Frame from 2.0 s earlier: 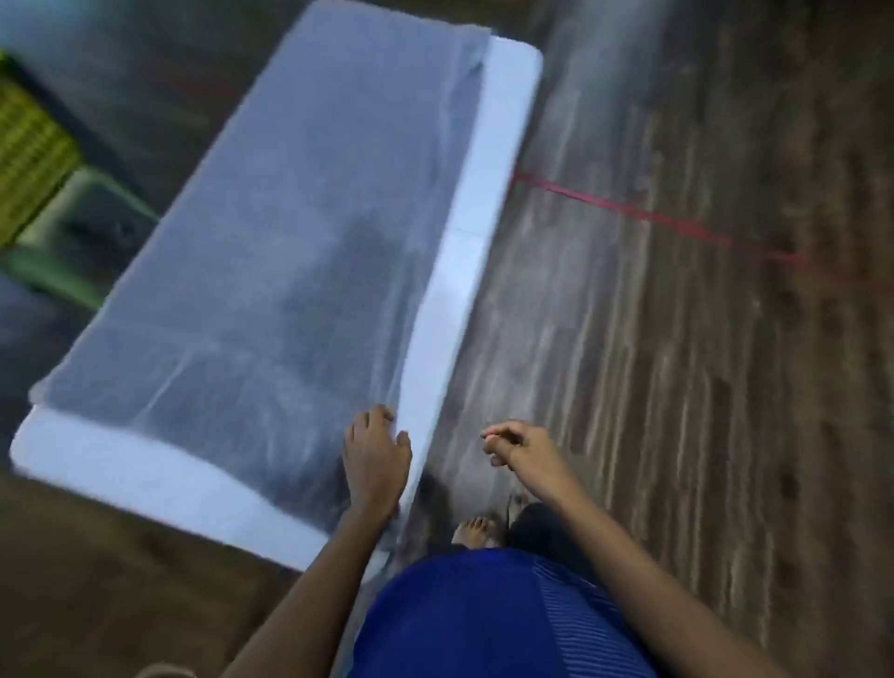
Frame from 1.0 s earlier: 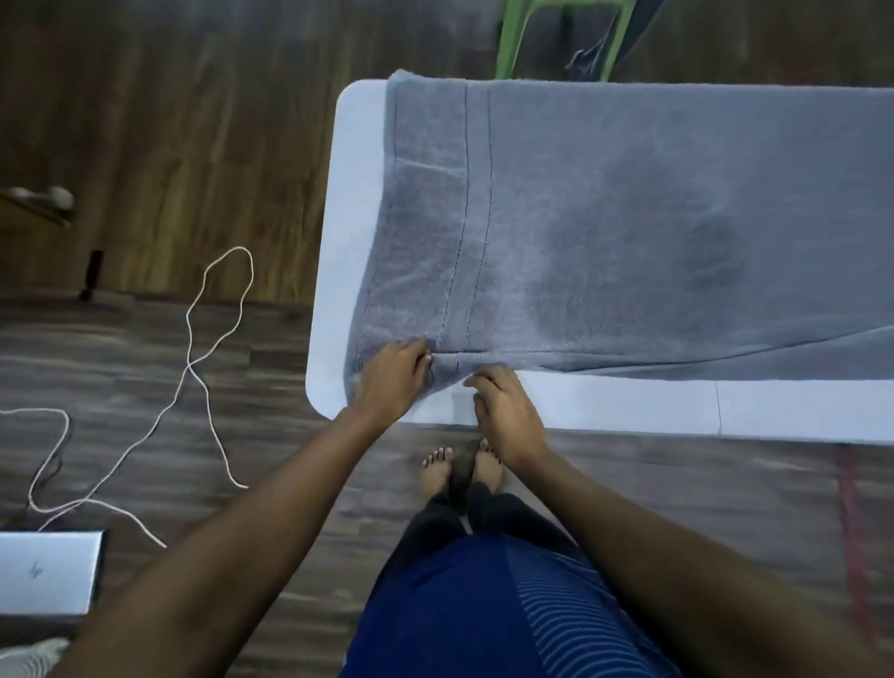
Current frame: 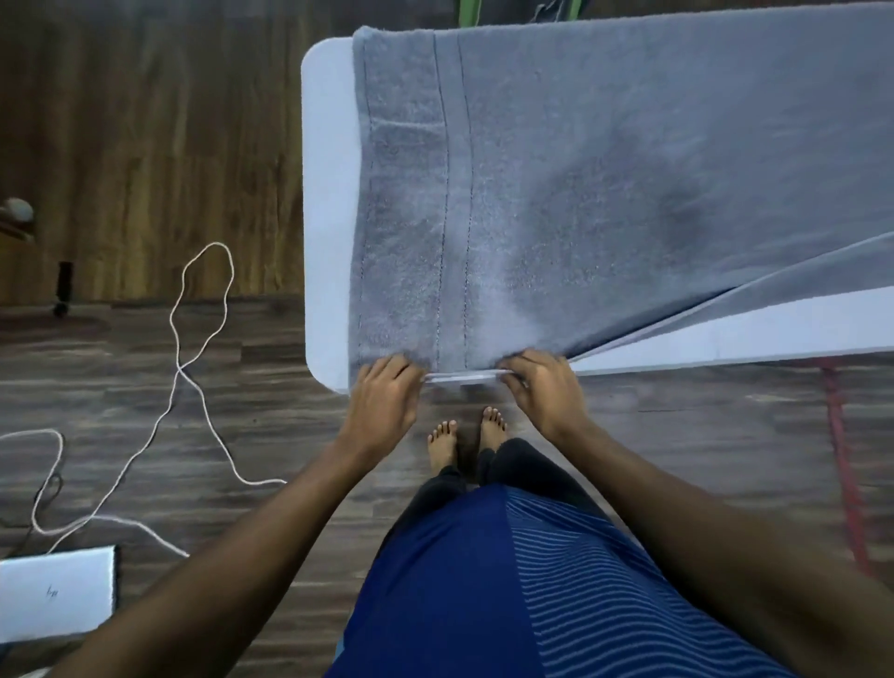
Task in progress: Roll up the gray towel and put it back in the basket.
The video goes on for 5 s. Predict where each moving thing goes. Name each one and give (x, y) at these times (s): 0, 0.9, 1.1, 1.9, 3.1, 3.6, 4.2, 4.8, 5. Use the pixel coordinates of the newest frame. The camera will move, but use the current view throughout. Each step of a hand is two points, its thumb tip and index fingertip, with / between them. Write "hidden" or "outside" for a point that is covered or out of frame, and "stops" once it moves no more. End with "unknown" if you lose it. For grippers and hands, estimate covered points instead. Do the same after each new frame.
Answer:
gray towel: (657, 175) (775, 172) (780, 178) (803, 187) (841, 190) outside outside (605, 207) (605, 207)
left hand: (417, 382)/(420, 377) (483, 416)/(481, 393) (637, 405)/(633, 368) (787, 386)/(780, 358) outside outside outside outside (806, 424)/(801, 424)
right hand: (505, 375)/(501, 368) (669, 372)/(663, 357) (680, 383)/(677, 372) (804, 372)/(811, 366) outside outside outside outside (866, 372)/(870, 380)

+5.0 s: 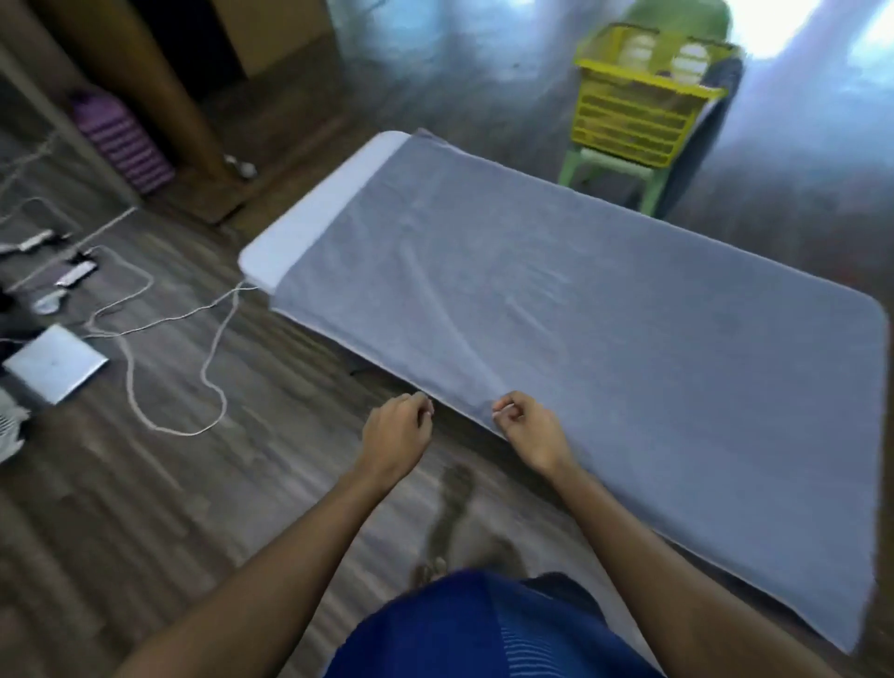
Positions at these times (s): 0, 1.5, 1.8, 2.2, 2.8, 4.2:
gray towel: (594, 343) (594, 343) (594, 343) (594, 343) (464, 198) (465, 198)
left hand: (425, 413)/(427, 416) (138, 155)/(143, 156) (228, 140)/(231, 142) (330, 141)/(336, 149) (385, 149)/(392, 159) (398, 142)/(408, 151)
right hand: (502, 418)/(494, 419) (187, 161)/(187, 161) (253, 175)/(253, 173) (285, 243)/(304, 240) (265, 255)/(275, 258) (276, 257)/(287, 258)

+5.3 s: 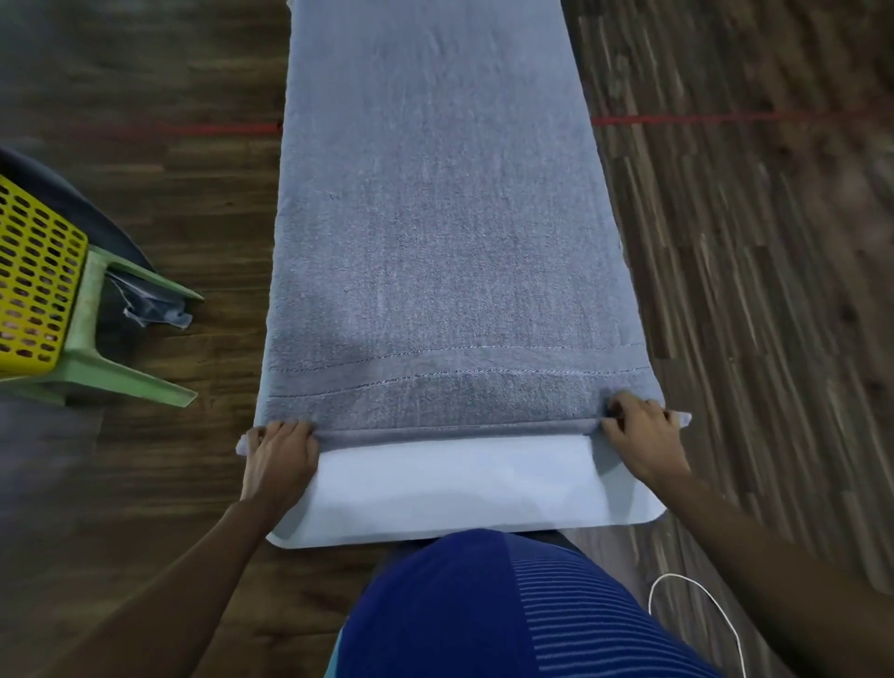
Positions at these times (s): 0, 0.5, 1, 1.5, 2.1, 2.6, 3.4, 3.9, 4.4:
left hand: (307, 439)/(307, 447) (312, 454)/(317, 436) (310, 439)/(314, 442) (309, 448)/(314, 433) (298, 432)/(299, 420) (313, 428)/(316, 423) (314, 417)/(320, 411) (303, 414)/(313, 402) (313, 409)/(316, 412)
right hand: (611, 421)/(616, 421) (608, 435)/(605, 418) (613, 421)/(611, 413) (620, 435)/(612, 420) (624, 412)/(619, 403) (612, 404)/(611, 402) (605, 404)/(601, 389) (617, 390)/(603, 381) (597, 387)/(596, 385)

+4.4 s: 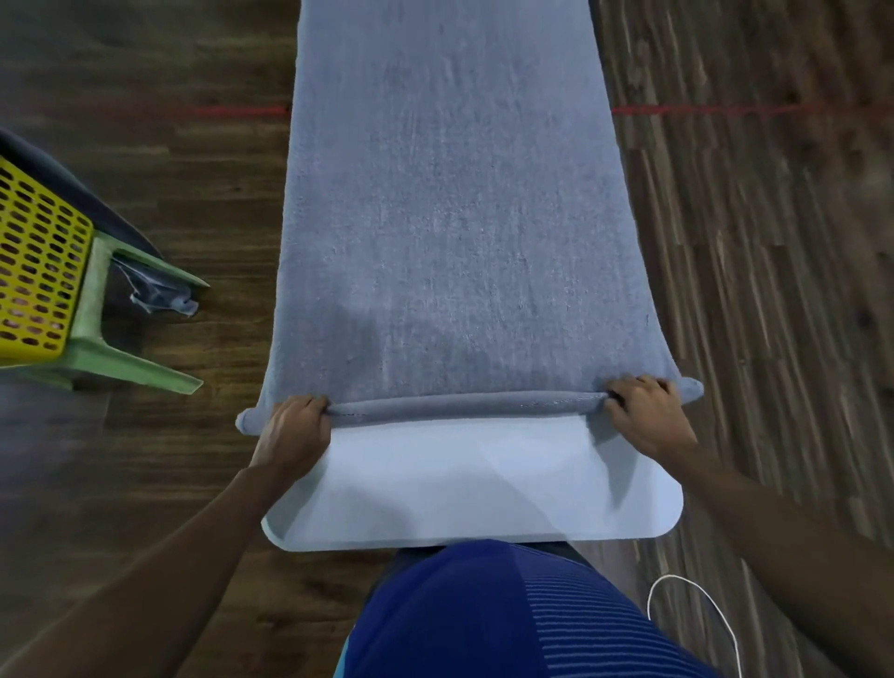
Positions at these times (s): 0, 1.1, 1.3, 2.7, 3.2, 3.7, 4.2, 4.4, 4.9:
gray towel: (458, 207) (458, 195) (457, 197) (453, 188) (454, 190) (455, 197) (456, 198) (457, 214) (456, 211)
left hand: (319, 412)/(322, 414) (328, 416)/(334, 399) (329, 420)/(332, 412) (327, 423)/(333, 397) (323, 396)/(329, 380) (329, 390)/(328, 399) (331, 407)/(334, 395) (327, 399)/(329, 403) (325, 415)/(329, 391)
right hand: (609, 398)/(608, 395) (615, 402)/(603, 380) (606, 413)/(602, 392) (604, 399)/(597, 386) (605, 387)/(598, 373) (589, 375)/(591, 372) (601, 393)/(594, 378) (592, 390)/(590, 381) (603, 405)/(593, 382)

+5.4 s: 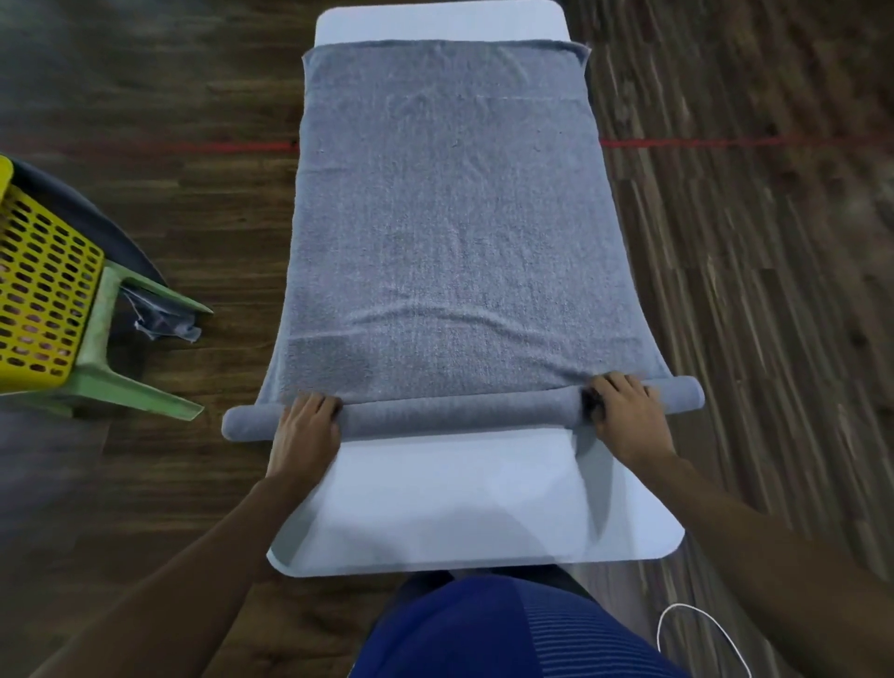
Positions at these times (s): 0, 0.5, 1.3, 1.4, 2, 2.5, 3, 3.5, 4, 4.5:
gray towel: (457, 252) (457, 261) (455, 261) (457, 261) (457, 270) (458, 288) (459, 280) (459, 288) (461, 302) (462, 310)
left hand: (333, 422)/(335, 414) (333, 422)/(335, 411) (333, 410)/(333, 402) (333, 413)/(338, 406) (335, 412)/(337, 397) (344, 431)/(344, 429) (336, 445)/(340, 409) (340, 402)/(340, 401) (340, 412)/(339, 399) (347, 428)/(343, 419)
right hand: (599, 411)/(598, 399) (590, 408)/(592, 398) (588, 395)/(592, 384) (590, 395)/(590, 389) (591, 401)/(589, 386) (583, 413)/(581, 397) (594, 427)/(586, 400) (589, 398)/(586, 393) (584, 400)/(588, 389) (577, 412)/(580, 397)

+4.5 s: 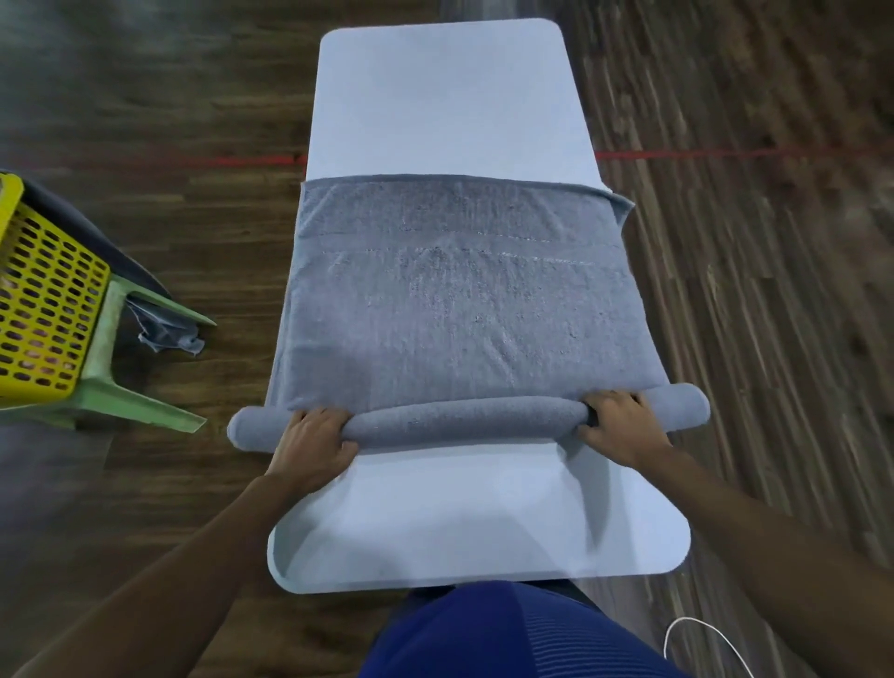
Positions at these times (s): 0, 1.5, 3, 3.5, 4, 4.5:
gray towel: (465, 324) (468, 353) (469, 384) (470, 392) (470, 391) (464, 356)
left hand: (351, 443)/(347, 434) (346, 415)/(343, 402) (344, 451)/(341, 416) (369, 436)/(352, 397) (361, 409)/(352, 384) (358, 360)/(350, 338)
right hand: (581, 425)/(583, 410) (585, 409)/(588, 385) (584, 447)/(578, 402) (574, 416)/(575, 385) (576, 390)/(580, 369) (564, 341)/(572, 321)

